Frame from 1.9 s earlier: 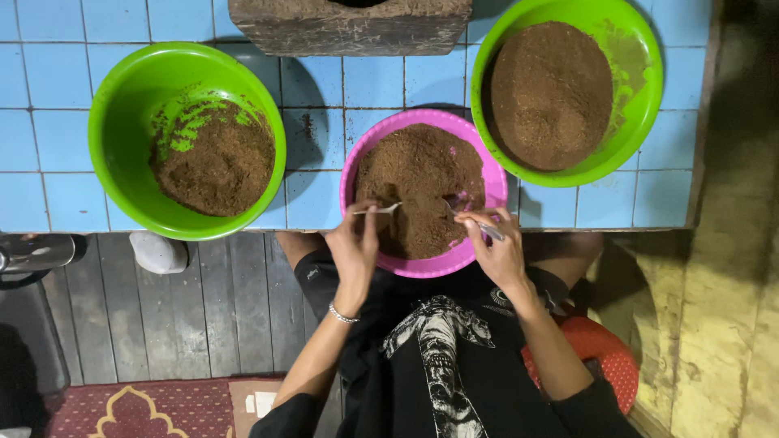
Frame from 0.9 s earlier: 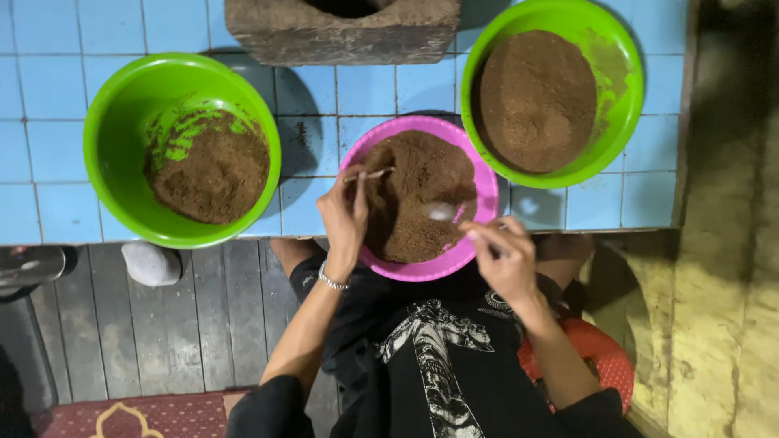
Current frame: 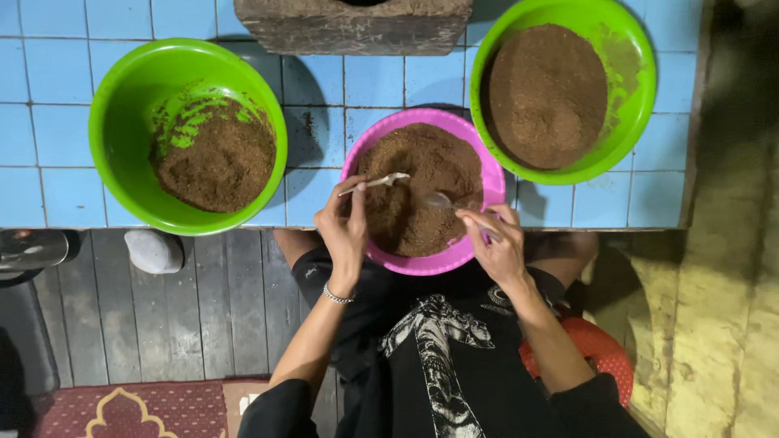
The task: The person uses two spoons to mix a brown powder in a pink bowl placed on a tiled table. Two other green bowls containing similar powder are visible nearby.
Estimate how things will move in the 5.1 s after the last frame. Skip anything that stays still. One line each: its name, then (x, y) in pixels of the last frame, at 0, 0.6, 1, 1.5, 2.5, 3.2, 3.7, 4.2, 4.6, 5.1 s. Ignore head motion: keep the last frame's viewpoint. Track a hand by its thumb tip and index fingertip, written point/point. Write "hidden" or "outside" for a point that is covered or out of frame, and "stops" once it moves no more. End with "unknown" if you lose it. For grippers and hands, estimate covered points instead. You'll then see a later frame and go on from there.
small white spoon: (380, 181) (362, 202) (364, 205) (373, 217) (377, 229) (366, 225) (389, 184) (409, 228) (383, 213) (382, 237)
metal spoon: (460, 212) (475, 220) (471, 233) (449, 225) (433, 235) (487, 225) (467, 200) (486, 222) (458, 237) (457, 246)
left hand: (359, 187)/(369, 180) (338, 201)/(348, 196) (361, 211)/(356, 216) (373, 210)/(374, 206) (371, 222)/(376, 216) (365, 216)/(361, 218) (371, 185)/(378, 180) (399, 235)/(404, 232) (365, 227)/(371, 224) (371, 235)/(375, 235)
right hand: (470, 220)/(464, 217) (482, 221)/(477, 221) (473, 227)/(473, 239) (444, 221)/(436, 224) (436, 230)/(432, 235) (491, 222)/(490, 230) (469, 200)/(462, 197) (494, 222)/(492, 224) (470, 241)/(466, 239) (467, 253)/(464, 252)

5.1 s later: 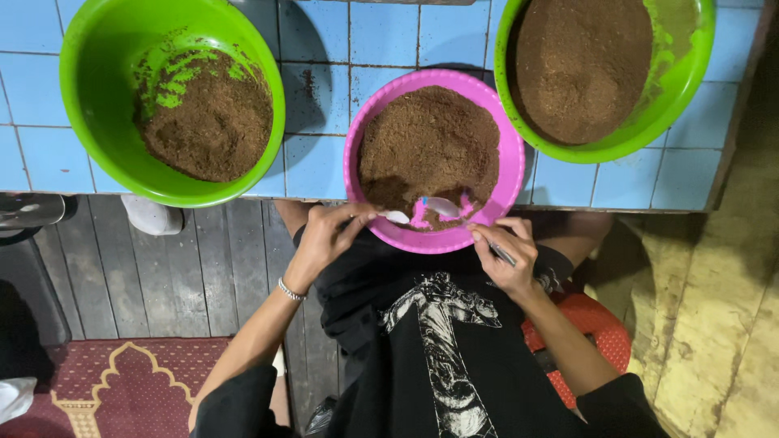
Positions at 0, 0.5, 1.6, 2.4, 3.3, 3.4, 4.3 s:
small white spoon: (387, 215) (371, 192) (381, 199) (378, 196) (383, 186) (394, 188) (342, 170)
metal spoon: (466, 224) (441, 220) (469, 219) (461, 220) (493, 192) (473, 197) (436, 204)
left hand: (376, 213)/(380, 213) (358, 202)/(363, 202) (365, 205)/(371, 203) (359, 201)/(365, 202) (369, 188)/(373, 187) (375, 191)/(380, 192) (314, 177)/(320, 174)
right hand: (477, 232)/(473, 230) (452, 235)/(446, 226) (480, 229)/(476, 227) (472, 230)/(468, 226) (500, 196)/(499, 192) (487, 202)/(486, 197) (448, 218)/(438, 206)

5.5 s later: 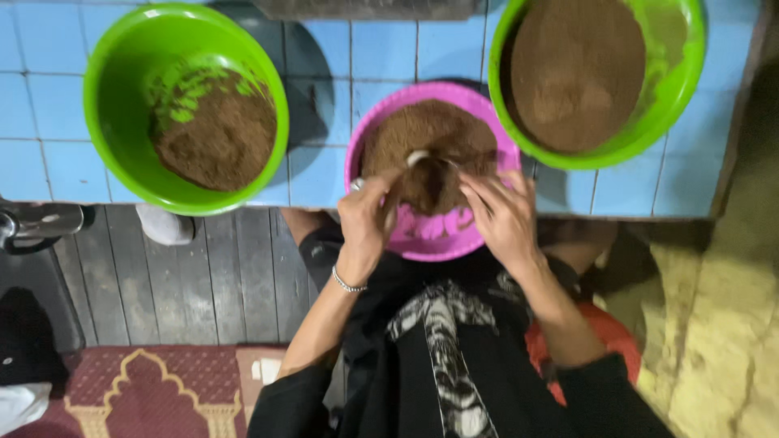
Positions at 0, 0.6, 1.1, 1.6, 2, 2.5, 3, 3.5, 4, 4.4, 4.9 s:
small white spoon: (410, 162) (408, 148) (407, 143) (397, 143) (390, 149) (387, 152) (394, 151) (412, 160) (424, 168) (427, 172) (424, 177)
metal spoon: (455, 168) (450, 147) (446, 129) (433, 130) (423, 120) (408, 122) (442, 149) (456, 158) (480, 170) (465, 178) (460, 179)
left hand: (399, 179)/(408, 176) (397, 167)/(410, 156) (396, 162)/(407, 155) (384, 169)/(396, 147) (376, 169)/(391, 154) (374, 167)/(386, 156) (375, 174)/(390, 157) (401, 183)/(416, 170) (410, 187)/(427, 176) (415, 193)/(428, 186) (408, 198)/(422, 191)
right hand: (467, 190)/(460, 177) (459, 163)/(456, 153) (457, 147)/(455, 140) (444, 146)/(442, 139) (437, 136)/(435, 129) (421, 139)/(417, 133) (453, 163)/(445, 156) (468, 178)/(461, 166) (493, 193)/(486, 180) (477, 196)/(474, 188) (473, 200)/(468, 190)

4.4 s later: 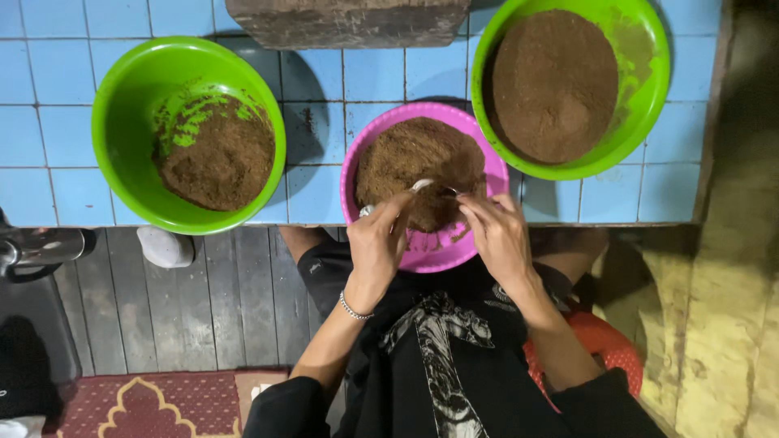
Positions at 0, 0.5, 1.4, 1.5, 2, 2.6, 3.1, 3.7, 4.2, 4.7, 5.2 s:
small white spoon: (416, 187) (414, 192) (404, 189) (398, 189) (392, 189) (378, 181) (367, 183) (397, 200) (417, 207) (421, 217) (422, 180)
metal spoon: (454, 192) (448, 193) (459, 177) (450, 172) (426, 166) (410, 178) (402, 177) (431, 204) (453, 208) (469, 199) (462, 180)
left hand: (406, 207)/(418, 201) (400, 213)/(413, 205) (385, 203)/(398, 199) (384, 202)/(397, 198) (378, 197)/(383, 196) (360, 197)/(370, 199) (356, 198)/(367, 192) (387, 213)/(397, 209) (411, 220)/(419, 218) (407, 235)/(419, 231) (413, 195)/(420, 191)
right hand: (467, 209)/(463, 202) (462, 212)/(457, 203) (469, 193)/(465, 184) (466, 189)/(459, 180) (439, 184)/(430, 179) (417, 188)/(410, 181) (415, 192)/(411, 186) (444, 213)/(438, 208) (468, 222)/(463, 218) (477, 208)/(472, 203) (472, 190)/(468, 188)

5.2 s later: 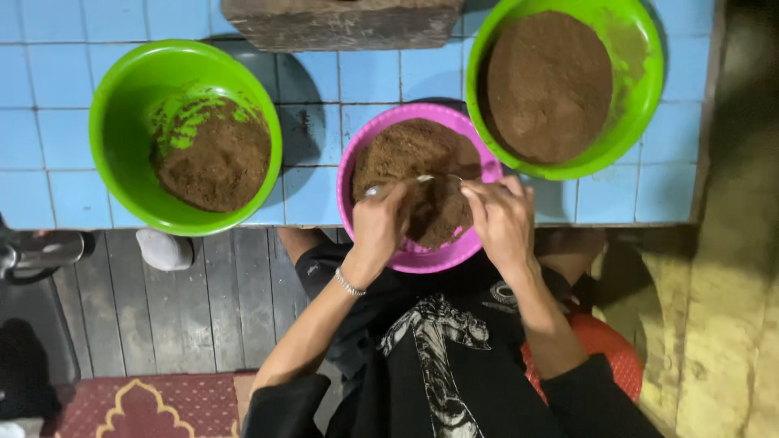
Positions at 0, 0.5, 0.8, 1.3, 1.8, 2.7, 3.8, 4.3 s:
small white spoon: (419, 180) (420, 170) (413, 159) (400, 159) (397, 164) (396, 157) (415, 170) (418, 190)
metal spoon: (459, 180) (461, 172) (452, 157) (442, 162) (448, 147) (444, 165) (451, 186) (455, 201)
left hand: (409, 196)/(416, 191) (412, 187)/(420, 179) (399, 175)/(408, 158) (386, 179)/(398, 167) (390, 172)/(399, 170) (383, 170)/(394, 161) (400, 192)/(410, 189) (407, 210)/(416, 203)
right hand: (468, 191)/(465, 188) (468, 184)/(464, 182) (461, 170)/(454, 169) (453, 178)/(448, 172) (460, 161)/(453, 155) (451, 180)/(447, 174) (460, 203)/(457, 202) (465, 215)/(459, 209)

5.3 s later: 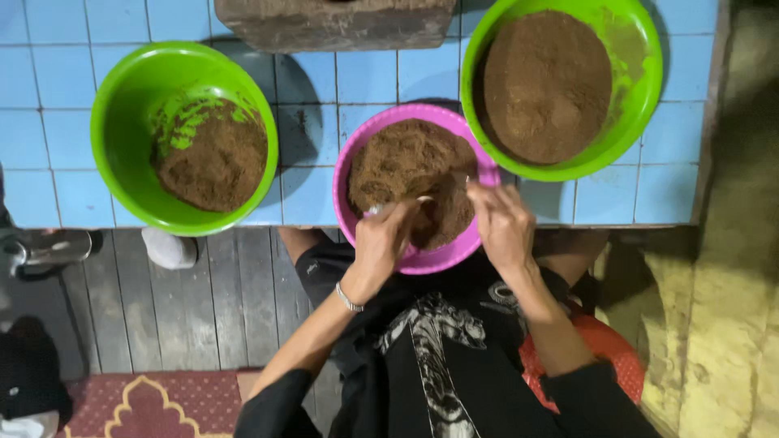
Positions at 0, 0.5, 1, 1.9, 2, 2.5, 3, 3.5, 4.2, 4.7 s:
small white spoon: (419, 201) (400, 202) (381, 208) (368, 199) (369, 202) (364, 200) (397, 173) (392, 157) (377, 159) (359, 166)
metal spoon: (469, 184) (441, 209) (429, 229) (410, 193) (415, 188) (441, 213) (437, 174) (433, 166) (433, 157) (402, 163)
left hand: (411, 212)/(419, 210) (389, 219)/(395, 222) (368, 224)/(378, 220) (354, 213)/(364, 207) (358, 207)/(364, 206) (354, 214)/(366, 210) (386, 193)/(397, 182) (383, 175)/(393, 160) (361, 171)/(374, 162) (343, 183)/(353, 175)
right hand: (476, 196)/(470, 196) (451, 223)/(446, 222) (442, 240)/(434, 239) (420, 203)/(414, 199) (426, 203)/(419, 198) (452, 225)/(444, 224) (444, 185)/(439, 183) (438, 179)/(434, 177) (440, 167)/(436, 169) (410, 173)/(406, 174)

